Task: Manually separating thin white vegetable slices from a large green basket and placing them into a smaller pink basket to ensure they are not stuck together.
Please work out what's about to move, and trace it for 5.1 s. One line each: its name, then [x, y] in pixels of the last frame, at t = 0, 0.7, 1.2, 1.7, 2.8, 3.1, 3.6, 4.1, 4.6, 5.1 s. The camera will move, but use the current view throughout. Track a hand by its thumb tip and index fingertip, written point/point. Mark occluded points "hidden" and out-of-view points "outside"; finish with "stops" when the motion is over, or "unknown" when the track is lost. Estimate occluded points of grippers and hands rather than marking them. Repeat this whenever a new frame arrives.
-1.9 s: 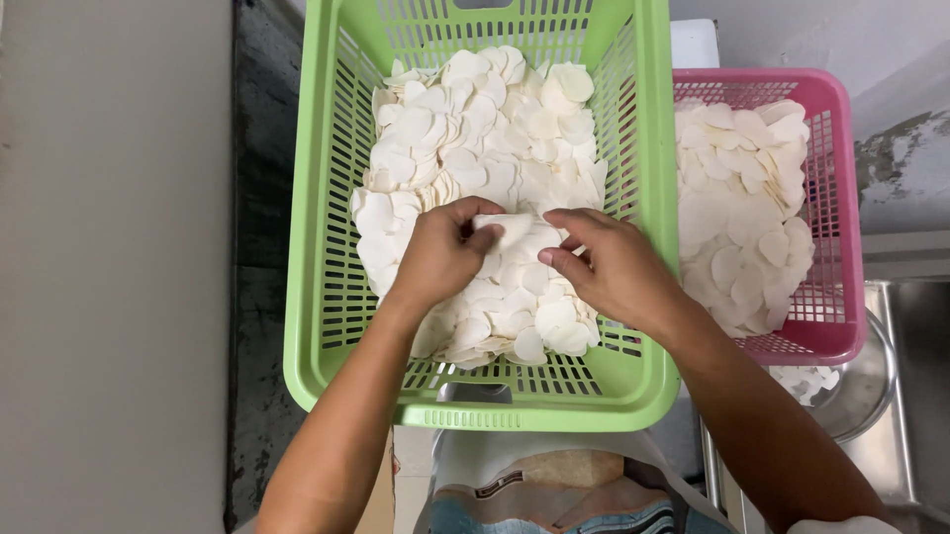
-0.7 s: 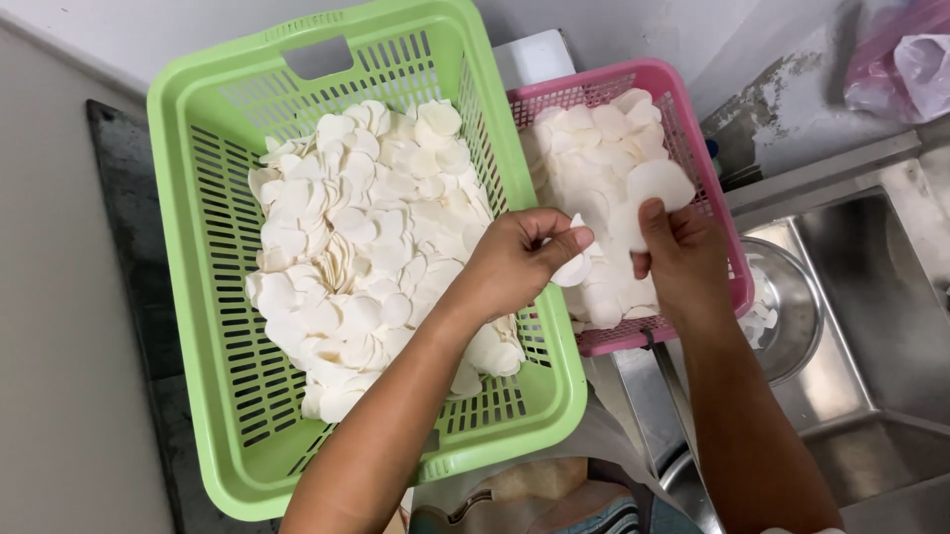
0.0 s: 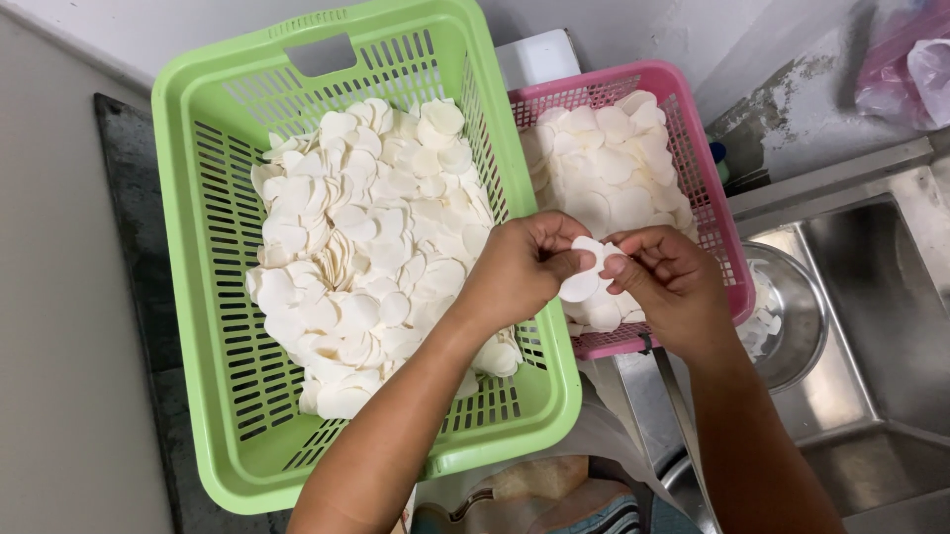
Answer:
stack of white vegetable slices: hidden hidden hidden hidden [543, 246] [564, 258] [571, 268] [609, 278] [607, 257] [674, 240]
left hand: [584, 262]/[592, 246] [578, 253]/[604, 211] [427, 297]/[422, 265] [425, 269]/[434, 264] [567, 239]/[556, 226] [573, 236]/[576, 237] [592, 282]/[588, 248] [632, 326]/[631, 256] [592, 250]/[592, 247] [598, 239]/[592, 233]
right hand: [614, 263]/[622, 254] [673, 230]/[681, 232] [772, 298]/[791, 287] [669, 262]/[673, 236] [654, 218]/[658, 224] [587, 272]/[604, 235] [681, 244]/[685, 245] [631, 280]/[644, 264] [606, 273]/[625, 245] [679, 251]/[695, 216]

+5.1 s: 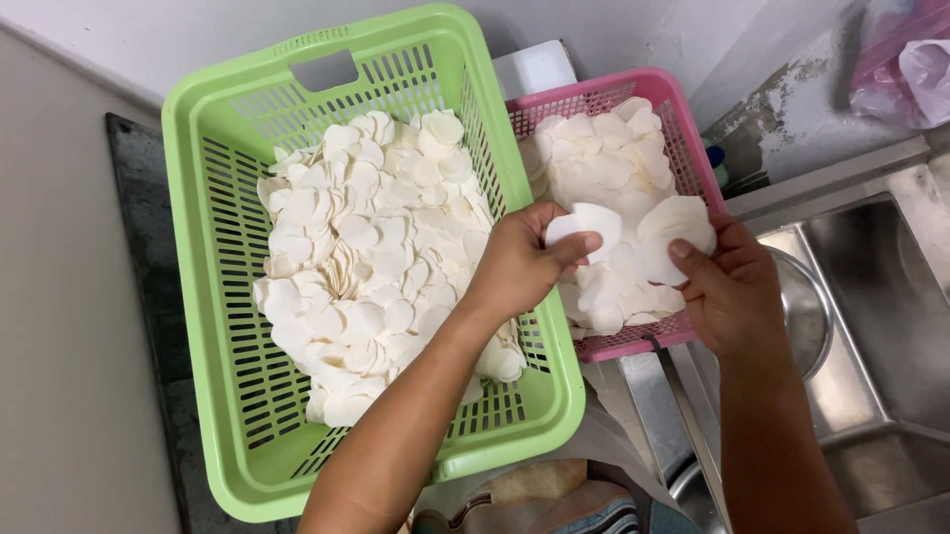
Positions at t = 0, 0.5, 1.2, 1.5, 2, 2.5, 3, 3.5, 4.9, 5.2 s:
stack of white vegetable slices: [672, 237] [690, 244] [676, 230] [683, 231] [702, 218] [696, 213] [632, 182] [626, 223] [776, 261] [726, 284]
left hand: [597, 238]/[591, 232] [670, 266]/[648, 222] [661, 236]/[643, 203] [647, 221]/[649, 189] [665, 227]/[672, 177] [682, 206]/[679, 213] [636, 189]/[642, 197] [640, 230]/[621, 246] [777, 285]/[748, 257] [717, 280]/[718, 254]
right hand: [678, 248]/[692, 214] [684, 241]/[702, 229] [690, 225]/[684, 207] [692, 225]/[698, 205] [700, 208]/[703, 194] [700, 211]/[701, 205] [687, 211]/[690, 218] [651, 231]/[658, 210] [768, 248]/[769, 241] [788, 232]/[778, 237]

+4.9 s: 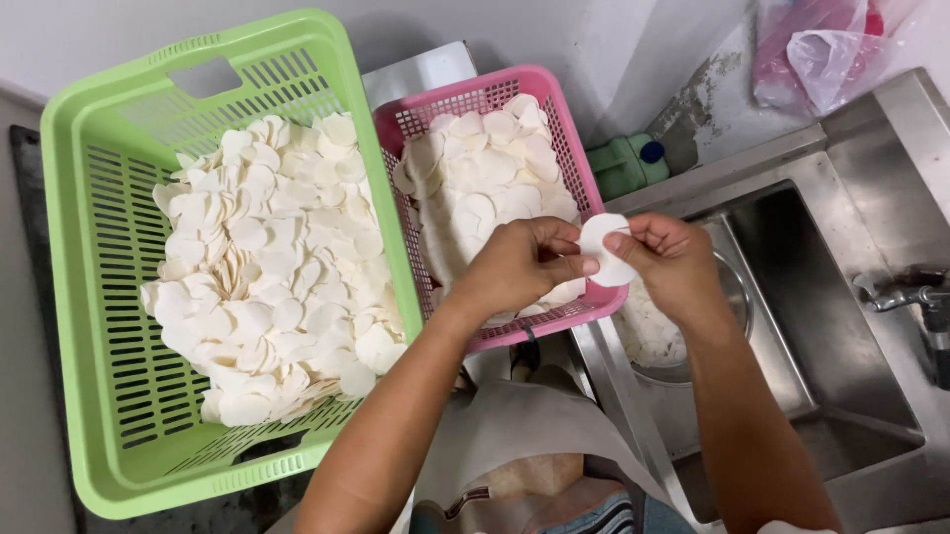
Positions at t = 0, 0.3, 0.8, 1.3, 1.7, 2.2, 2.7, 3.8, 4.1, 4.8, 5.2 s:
stack of white vegetable slices: [607, 248] [571, 272] [591, 270] hidden hidden hidden hidden hidden hidden hidden hidden
bunch of white vegetable slices: hidden hidden hidden hidden hidden hidden [221, 253] [251, 287] [273, 276] [388, 248] [419, 232]
thin stack of white vegetable slices: hidden hidden hidden hidden hidden hidden hidden [318, 295] [362, 289] [668, 307] [656, 310]
left hand: [594, 270]/[583, 245] [559, 268]/[565, 243] [553, 253]/[563, 225] [276, 252]/[283, 247] [281, 281]/[260, 253] [280, 248]/[275, 215] [226, 260]/[223, 235] [263, 305]/[264, 271] [295, 296]/[294, 269] [407, 257]/[412, 233] [436, 246]/[441, 212]
right hand: [604, 236]/[608, 229] [622, 219]/[619, 225] [601, 252]/[593, 234] [596, 266]/[592, 252] [498, 289]/[499, 275] [457, 344]/[459, 321] [370, 325]/[371, 309] [310, 282]/[315, 283] [352, 265]/[351, 279] [677, 274]/[656, 312] [659, 302]/[663, 296]

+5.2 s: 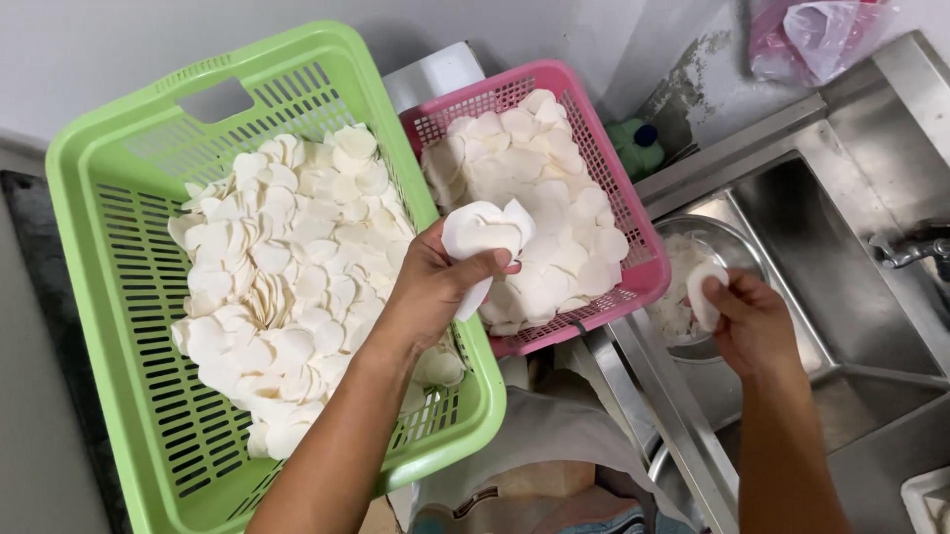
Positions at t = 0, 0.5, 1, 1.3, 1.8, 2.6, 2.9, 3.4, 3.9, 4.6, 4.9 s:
bunch of white vegetable slices: [485, 240] [445, 250] [420, 258] [428, 255] [431, 258] [437, 260] [434, 262] [492, 238] [480, 235] [528, 246] [537, 243]
thin stack of white vegetable slices: [705, 292] [584, 244] [565, 241] [547, 225] [552, 238] hidden hidden hidden hidden hidden hidden
left hand: [508, 253]/[503, 218] [474, 253]/[462, 234] [445, 263]/[435, 245] [453, 263]/[443, 244] [457, 265]/[447, 247] [468, 264]/[456, 251] [467, 269]/[452, 251] [504, 242]/[508, 238] [512, 226]/[508, 231] [539, 250]/[539, 252] [546, 252]/[534, 247]
right hand: [708, 284]/[709, 278] [585, 227]/[583, 229] [549, 226]/[550, 231] [545, 241]/[547, 214] [546, 230]/[555, 220] [510, 249]/[517, 223] [478, 277]/[482, 261] [542, 219]/[544, 235] [573, 237]/[567, 247] [597, 239]/[588, 233] [710, 264]/[706, 259]

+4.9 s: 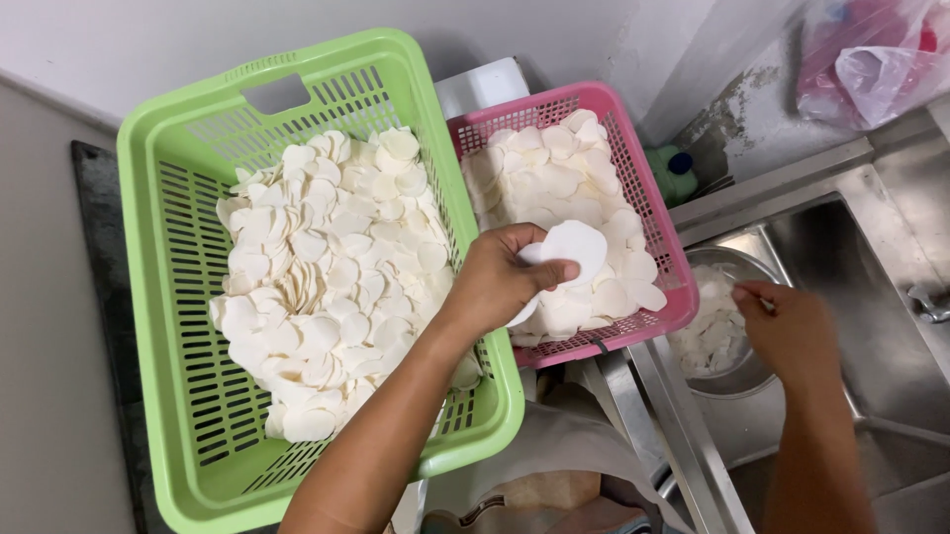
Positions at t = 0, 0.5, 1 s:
bunch of white vegetable slices: [568, 257] [536, 266] [552, 250]
left hand: [577, 267]/[565, 261] [532, 202]/[550, 217] [554, 274]/[559, 217]
right hand: [739, 295]/[734, 290] [607, 279]/[617, 241] [571, 281]/[580, 246]

